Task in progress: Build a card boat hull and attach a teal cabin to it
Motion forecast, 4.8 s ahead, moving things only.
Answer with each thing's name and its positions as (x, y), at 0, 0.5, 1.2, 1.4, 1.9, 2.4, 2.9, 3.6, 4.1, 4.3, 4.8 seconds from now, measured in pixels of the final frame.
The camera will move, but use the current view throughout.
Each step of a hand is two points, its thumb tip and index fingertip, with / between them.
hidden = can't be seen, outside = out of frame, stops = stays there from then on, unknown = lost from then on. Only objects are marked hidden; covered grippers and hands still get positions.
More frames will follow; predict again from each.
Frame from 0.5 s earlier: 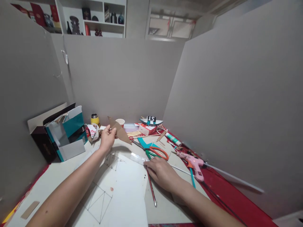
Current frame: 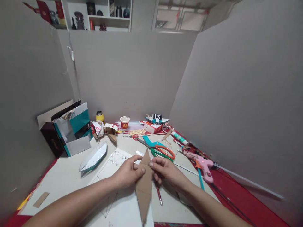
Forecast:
flat pointed brown cardboard template: (144, 186) (145, 175) (144, 175) (144, 175) (148, 152) (152, 147) (149, 147) (149, 149) (145, 150) (145, 149) (143, 151)
small white cardboard cabin piece: (111, 127) (111, 127) (114, 125) (113, 120) (110, 118) (121, 130) (125, 133) stops
small white and red foil boat: (98, 129) (98, 129) (98, 129) (98, 129) (98, 129) (98, 129) (100, 127) (104, 129) (107, 128) (104, 126) (104, 130)
left hand: (150, 170)/(148, 163) (118, 136)/(117, 133) (113, 126)/(111, 122) (111, 121)/(110, 118) (110, 120)/(109, 119) (121, 132)/(121, 130) (104, 128)/(101, 125) (104, 123)/(102, 121) (109, 130)/(108, 127) (111, 133)/(109, 129) (113, 142)/(112, 138)
right hand: (148, 163)/(151, 169) (150, 158)/(153, 162) (149, 159)/(152, 163) (150, 158)/(151, 162) (156, 153)/(158, 151) (159, 151)/(161, 148) (157, 152)/(157, 150) (158, 152)/(159, 152) (158, 151)/(158, 157) (159, 151)/(159, 157) (159, 152)/(155, 154)

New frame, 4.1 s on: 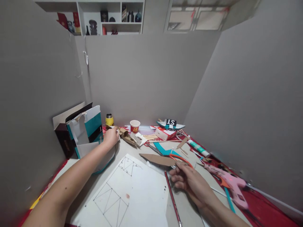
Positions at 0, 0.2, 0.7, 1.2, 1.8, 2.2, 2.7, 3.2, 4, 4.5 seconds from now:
flat pointed brown cardboard template: (161, 160) (162, 159) (159, 160) (159, 161) (169, 161) stops
folded cardboard hull with printed face: hidden hidden (108, 137) (108, 137) (108, 137) (108, 137) (108, 137) (117, 129) (122, 142) (124, 149)
narrow brown cardboard boat: (127, 137) (127, 137) (127, 137) (127, 137) (127, 140) (123, 134) (120, 129) (134, 139) stops
small white and red foil boat: (116, 131) (113, 129) (114, 133) (114, 132) (120, 134) (120, 136) (121, 138) stops
left hand: (119, 133)/(118, 130) (120, 136)/(119, 133) (123, 147)/(122, 142) (123, 145)/(122, 139) (126, 151)/(125, 144) (127, 151)/(126, 145) (125, 146)/(125, 142) unknown
right hand: (174, 162)/(175, 168) (175, 162)/(176, 169) (175, 163)/(171, 164) (167, 166)/(166, 172) (125, 134)/(128, 137) unknown

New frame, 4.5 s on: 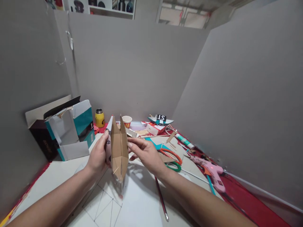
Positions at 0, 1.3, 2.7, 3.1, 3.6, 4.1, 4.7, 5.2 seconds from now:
folded cardboard hull with printed face: (118, 150) (123, 154) (119, 154) (124, 163) (132, 156) (130, 156) (130, 154) (129, 153)
right hand: (127, 144)/(123, 140) (129, 155)/(124, 154) (126, 151)/(126, 158) (135, 140)/(128, 141) (137, 140)/(138, 143) (141, 140)/(141, 143) (137, 140)/(135, 144) (139, 144)/(133, 145)

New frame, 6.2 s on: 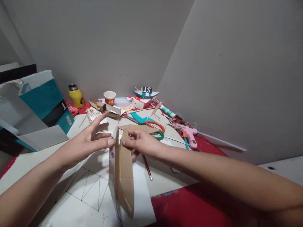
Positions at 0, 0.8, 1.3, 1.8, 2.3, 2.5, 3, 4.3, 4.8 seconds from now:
white card sheet: (140, 189) (140, 189) (140, 189) (140, 189) (140, 189) (140, 189) (130, 186) (106, 179) (103, 177)
folded cardboard hull with printed face: (122, 170) (128, 174) (129, 173) (143, 155) (159, 158) (159, 143) (150, 142) (141, 119) (133, 115)
left hand: (113, 137)/(107, 113) (136, 198)/(133, 207) (140, 223)/(137, 208) (115, 145)/(115, 139) (118, 157)/(112, 147) (119, 159)/(112, 149) (118, 160)/(114, 151) (112, 139)/(112, 140) (114, 139)/(113, 136)
right hand: (122, 145)/(119, 141) (129, 154)/(130, 146) (130, 153)/(125, 139) (141, 138)/(139, 127) (151, 138)/(147, 121) (153, 129)/(150, 118) (148, 126)/(145, 121) (146, 110)/(145, 111) unknown

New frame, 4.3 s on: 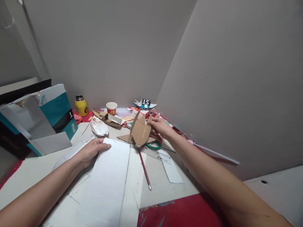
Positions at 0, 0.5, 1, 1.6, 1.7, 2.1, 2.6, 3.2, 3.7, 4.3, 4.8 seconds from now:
flat pointed brown cardboard template: (130, 139) (130, 139) (130, 139) (130, 139) (130, 139) (130, 139) (139, 149) (125, 186) (131, 173) (138, 177) (132, 177)
white card sheet: (107, 184) (104, 182) (113, 181) (112, 179) (116, 180) (113, 182) (111, 178) (111, 169) (114, 172) (117, 176) (114, 177)
folded cardboard hull with printed face: (140, 129) (134, 125) (127, 120) (125, 121) (125, 120) (120, 119) (122, 117) stops
left hand: (113, 146)/(113, 147) (115, 146)/(114, 144) (118, 153)/(119, 147) (115, 156)/(118, 147) (118, 158)/(120, 150) (118, 155)/(120, 151) (110, 146)/(112, 140) (105, 137)/(107, 132) (108, 138)/(110, 132) (119, 147)/(114, 137) (118, 147)/(117, 139)

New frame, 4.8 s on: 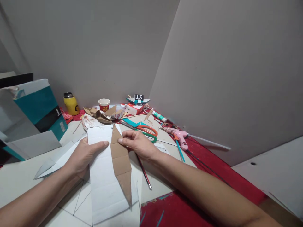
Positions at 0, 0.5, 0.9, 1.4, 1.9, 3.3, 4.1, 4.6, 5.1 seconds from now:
flat pointed brown cardboard template: (121, 164) (115, 166) (120, 171) (120, 170) hidden hidden hidden hidden hidden
white card sheet: (107, 175) (105, 176) (106, 178) (107, 175) (103, 189) (91, 197) (85, 196) (73, 190) (72, 198)
left hand: (111, 142)/(110, 135) (113, 142)/(110, 134) (116, 145)/(113, 137) (116, 147)/(114, 136) (105, 132)/(103, 122) (104, 152)/(100, 158) (100, 162)/(99, 163) (79, 138)/(81, 144) (83, 147)/(84, 155)
right hand: (117, 140)/(119, 141) (116, 141)/(118, 141) (118, 136)/(119, 139) (119, 138)/(120, 139) (115, 145)/(116, 145) (110, 161)/(120, 171) (106, 172)/(122, 182) (106, 180)/(126, 187) (105, 182)/(126, 195)

